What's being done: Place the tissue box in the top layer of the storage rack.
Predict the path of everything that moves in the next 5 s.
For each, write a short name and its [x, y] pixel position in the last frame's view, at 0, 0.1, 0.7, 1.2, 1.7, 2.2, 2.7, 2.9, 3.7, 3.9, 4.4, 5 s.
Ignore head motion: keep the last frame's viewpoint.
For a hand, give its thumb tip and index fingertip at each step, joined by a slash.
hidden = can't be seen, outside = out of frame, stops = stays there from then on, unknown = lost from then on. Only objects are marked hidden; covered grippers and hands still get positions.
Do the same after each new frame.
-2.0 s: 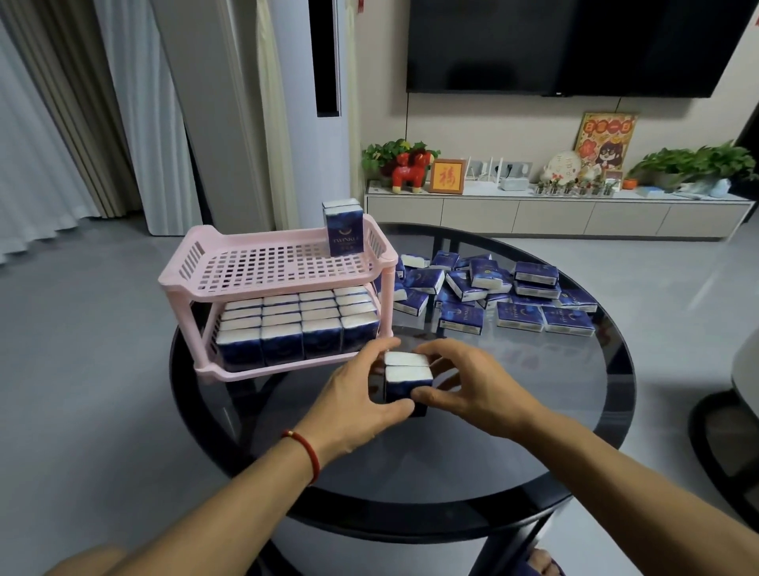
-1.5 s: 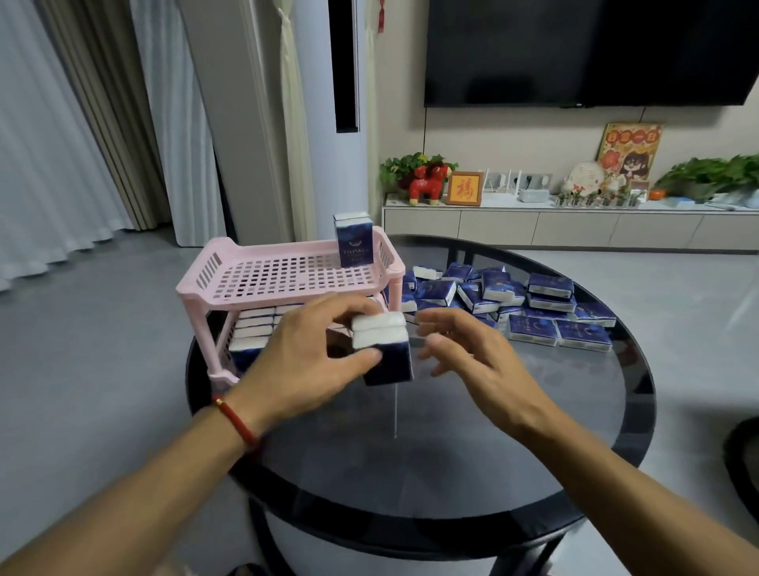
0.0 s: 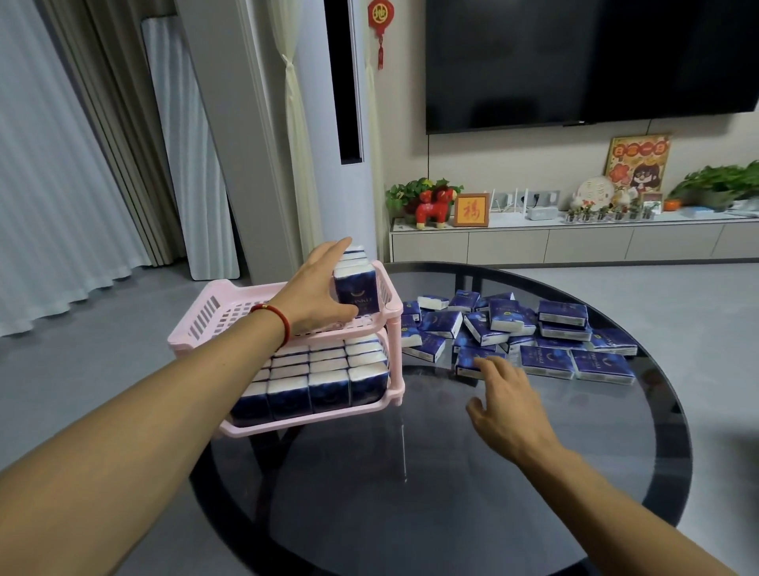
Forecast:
blue tissue pack: [474, 362] [474, 362] [470, 382] [418, 391] [436, 426] [433, 436] [425, 422] [419, 423] [335, 259] [346, 269] [354, 278] [354, 276]
blue tissue pack: [547, 361] [547, 361] [547, 361] [547, 361] [541, 367] [490, 404] [424, 457] [420, 457] [340, 295] [349, 300] [348, 297] [339, 292]
left hand: [356, 310]/[349, 239] [354, 308]/[347, 235] [328, 315]/[336, 293] [410, 398]/[419, 375] [431, 418]/[431, 399] [433, 417]/[438, 398] [430, 479]/[425, 413] [432, 478]/[423, 414] [337, 286]/[337, 247] [346, 293]/[348, 262] [367, 324]/[329, 236] [365, 323]/[340, 245]
right hand: [472, 395]/[475, 356] [475, 390]/[481, 346] [459, 401]/[476, 365] [425, 402]/[425, 366] [520, 384]/[529, 365] [482, 441]/[487, 363] [433, 447]/[433, 387] [437, 451]/[429, 407] [433, 378]/[428, 345] [430, 384]/[426, 348] [360, 256]/[358, 225] [361, 258]/[352, 246]

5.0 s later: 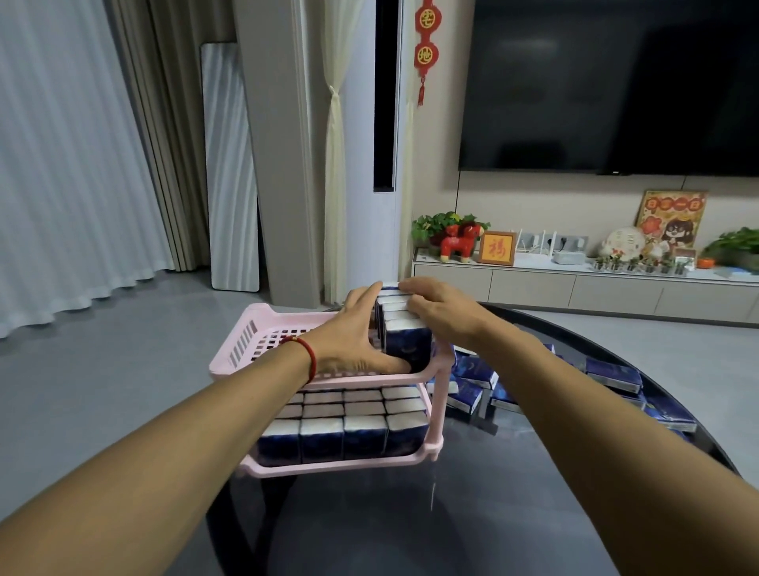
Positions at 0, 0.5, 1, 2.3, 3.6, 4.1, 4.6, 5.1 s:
blue tissue pack: [516, 404] [516, 404] [516, 404] [434, 418] [411, 343] [411, 342] [407, 344] [407, 348]
left hand: [410, 368]/[386, 281] [412, 369]/[391, 281] [416, 371]/[381, 270] [414, 423]/[420, 377] [415, 367]/[399, 302] [403, 376]/[402, 306] [398, 378]/[409, 325] [439, 438]/[462, 400]
right hand: [409, 298]/[399, 283] [477, 358]/[467, 343] [490, 437]/[487, 405] [446, 486]/[461, 417] [418, 353]/[431, 302] [414, 353]/[420, 314] [414, 359]/[437, 305] [544, 436]/[548, 406]

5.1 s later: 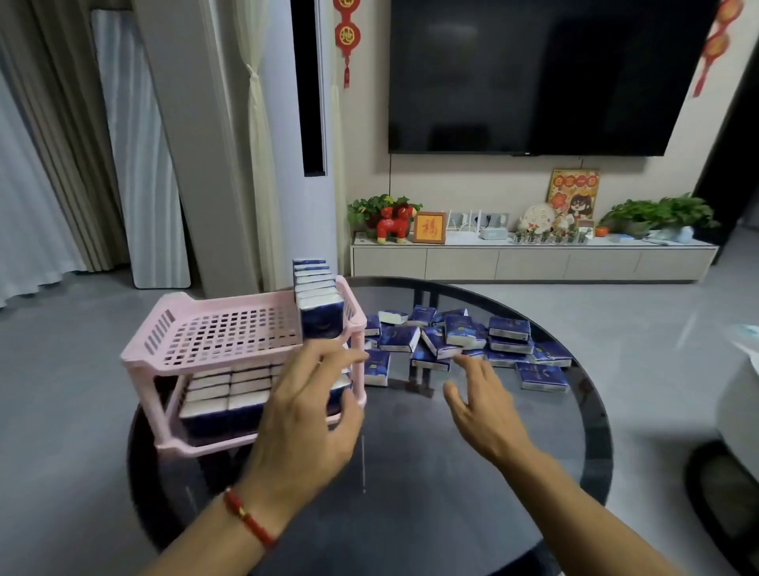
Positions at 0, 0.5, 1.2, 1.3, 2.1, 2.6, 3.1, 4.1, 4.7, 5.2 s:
blue tissue pack: [542, 376] [538, 372] [463, 415] [461, 414] [451, 418] [406, 430] [397, 415] [237, 265] [275, 268] [276, 267]
blue tissue pack: [551, 354] [551, 354] [551, 354] [551, 354] [522, 404] [434, 435] [414, 433] [246, 292] [278, 294] [279, 292]
left hand: [344, 389]/[361, 354] [472, 442]/[465, 419] [465, 417]/[455, 386] [462, 414]/[456, 385] [453, 419]/[446, 391] [421, 426]/[422, 412] [414, 444]/[399, 396] [250, 308]/[246, 262] [279, 305]/[281, 267] [285, 302]/[278, 267]
right hand: [447, 381]/[451, 357] [532, 391]/[558, 369] [477, 431]/[479, 382] [519, 402]/[528, 373] [538, 391]/[529, 396] [453, 399]/[443, 425] [487, 395]/[491, 385] [360, 365]/[346, 343] [353, 360]/[342, 344] [350, 362]/[342, 344]

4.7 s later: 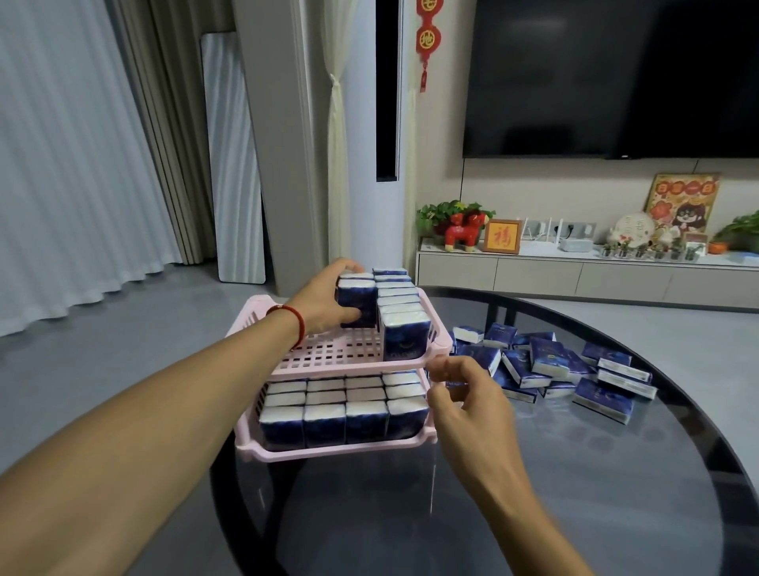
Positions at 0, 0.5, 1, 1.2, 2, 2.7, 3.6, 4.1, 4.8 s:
blue tissue pack: hidden hidden hidden hidden [457, 402] [471, 452] [466, 457] [442, 467] [439, 476]
blue tissue pack: [549, 357] [549, 357] [549, 357] [549, 357] [549, 357] [549, 357] [564, 387] [469, 488] [438, 507]
left hand: [357, 316]/[361, 276] [363, 312]/[358, 275] [359, 317]/[336, 254] [343, 300]/[315, 243] [433, 487]/[455, 467] [471, 470]/[467, 451] [474, 470]/[466, 425] [481, 517]/[462, 433] [435, 520]/[444, 447]
right hand: [437, 386]/[427, 367] [434, 388]/[426, 368] [438, 385]/[434, 368] [448, 400]/[447, 391] [451, 421]/[463, 411] [535, 414]/[531, 417] [587, 377]/[573, 389] [487, 455]/[486, 447] [436, 511]/[444, 464]

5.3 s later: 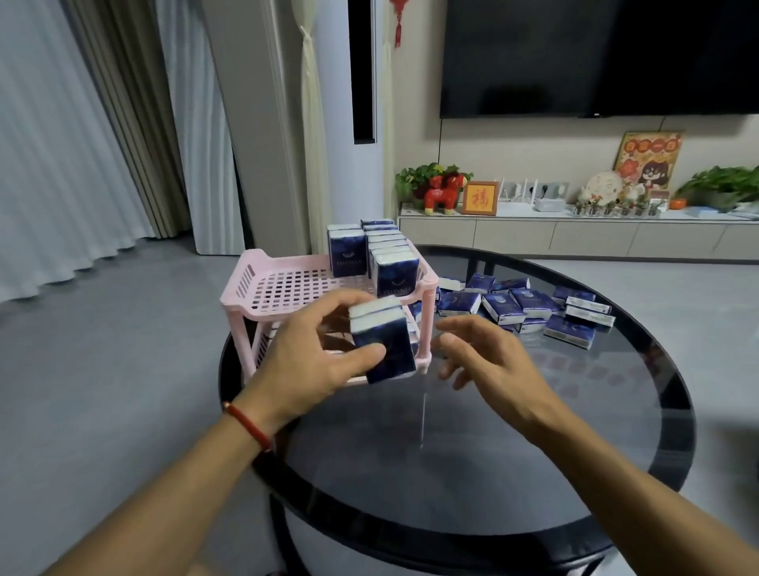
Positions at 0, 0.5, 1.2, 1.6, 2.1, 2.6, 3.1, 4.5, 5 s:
blue tissue pack: [375, 310] [341, 242] [351, 240] stops
blue tissue pack: [384, 347] [344, 268] [354, 263] [353, 252] stops
blue tissue pack: [503, 309] [503, 309] [503, 309] [503, 309] [503, 309] [502, 313] [482, 368] [436, 380] [416, 381]
blue tissue pack: [534, 303] [534, 303] [534, 303] [534, 303] [534, 303] [534, 303] [534, 303] [435, 410] [419, 405]
left hand: [381, 352]/[376, 305] [340, 273]/[342, 237] [361, 288]/[353, 230] [357, 291]/[348, 230] [349, 319]/[366, 296] [466, 379]/[474, 372] [469, 360]/[472, 356] [436, 428]/[433, 380] [420, 419]/[414, 376]
right hand: [442, 333]/[436, 326] [448, 335]/[438, 326] [444, 353]/[436, 345] [461, 372]/[454, 359] [505, 341]/[510, 298] [508, 340]/[509, 327] [524, 338]/[528, 313] [443, 417]/[439, 363] [428, 409]/[422, 366]

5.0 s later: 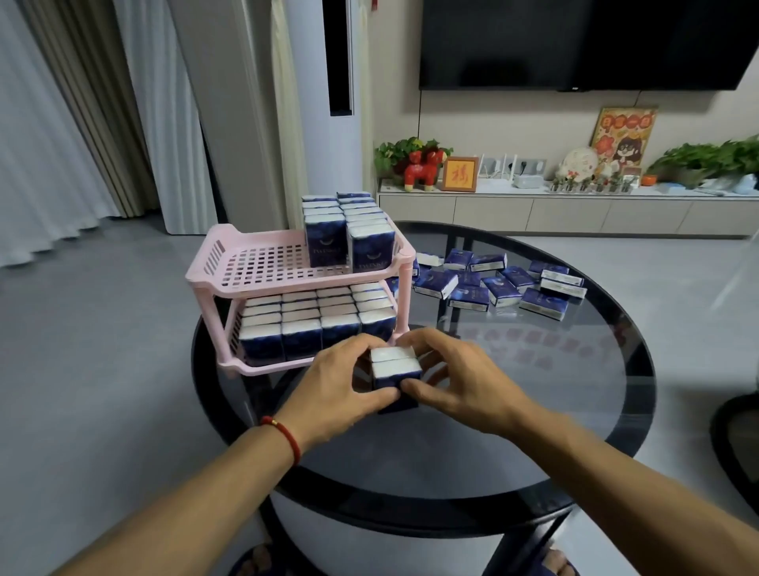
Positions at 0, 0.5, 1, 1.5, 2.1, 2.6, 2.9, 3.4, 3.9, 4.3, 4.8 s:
blue tissue pack: [393, 355] [292, 222] [329, 220] stops
blue tissue pack: [396, 379] [306, 257] [330, 248] stops
blue tissue pack: [470, 297] [470, 297] [470, 297] [470, 297] [470, 297] [470, 297] [470, 297] [470, 297] [464, 298] [462, 331] [335, 272]
left hand: [398, 392]/[392, 351] [303, 269]/[298, 212] [331, 254]/[325, 208] [340, 272]/[323, 198] [338, 271]/[324, 198] [337, 274]/[321, 195] [335, 276]/[325, 197] [339, 260]/[312, 168] [424, 383]/[443, 362] [422, 370]/[425, 351] [332, 277]/[331, 234]
right hand: [405, 382]/[399, 341] [410, 325]/[399, 305] [401, 338]/[393, 312] [352, 175]/[349, 172] [356, 164]/[355, 184] [354, 258]/[362, 204] [362, 259]/[366, 200] [459, 299]/[464, 279] [471, 319]/[474, 293] [461, 349]/[473, 318] [386, 336]/[395, 286]

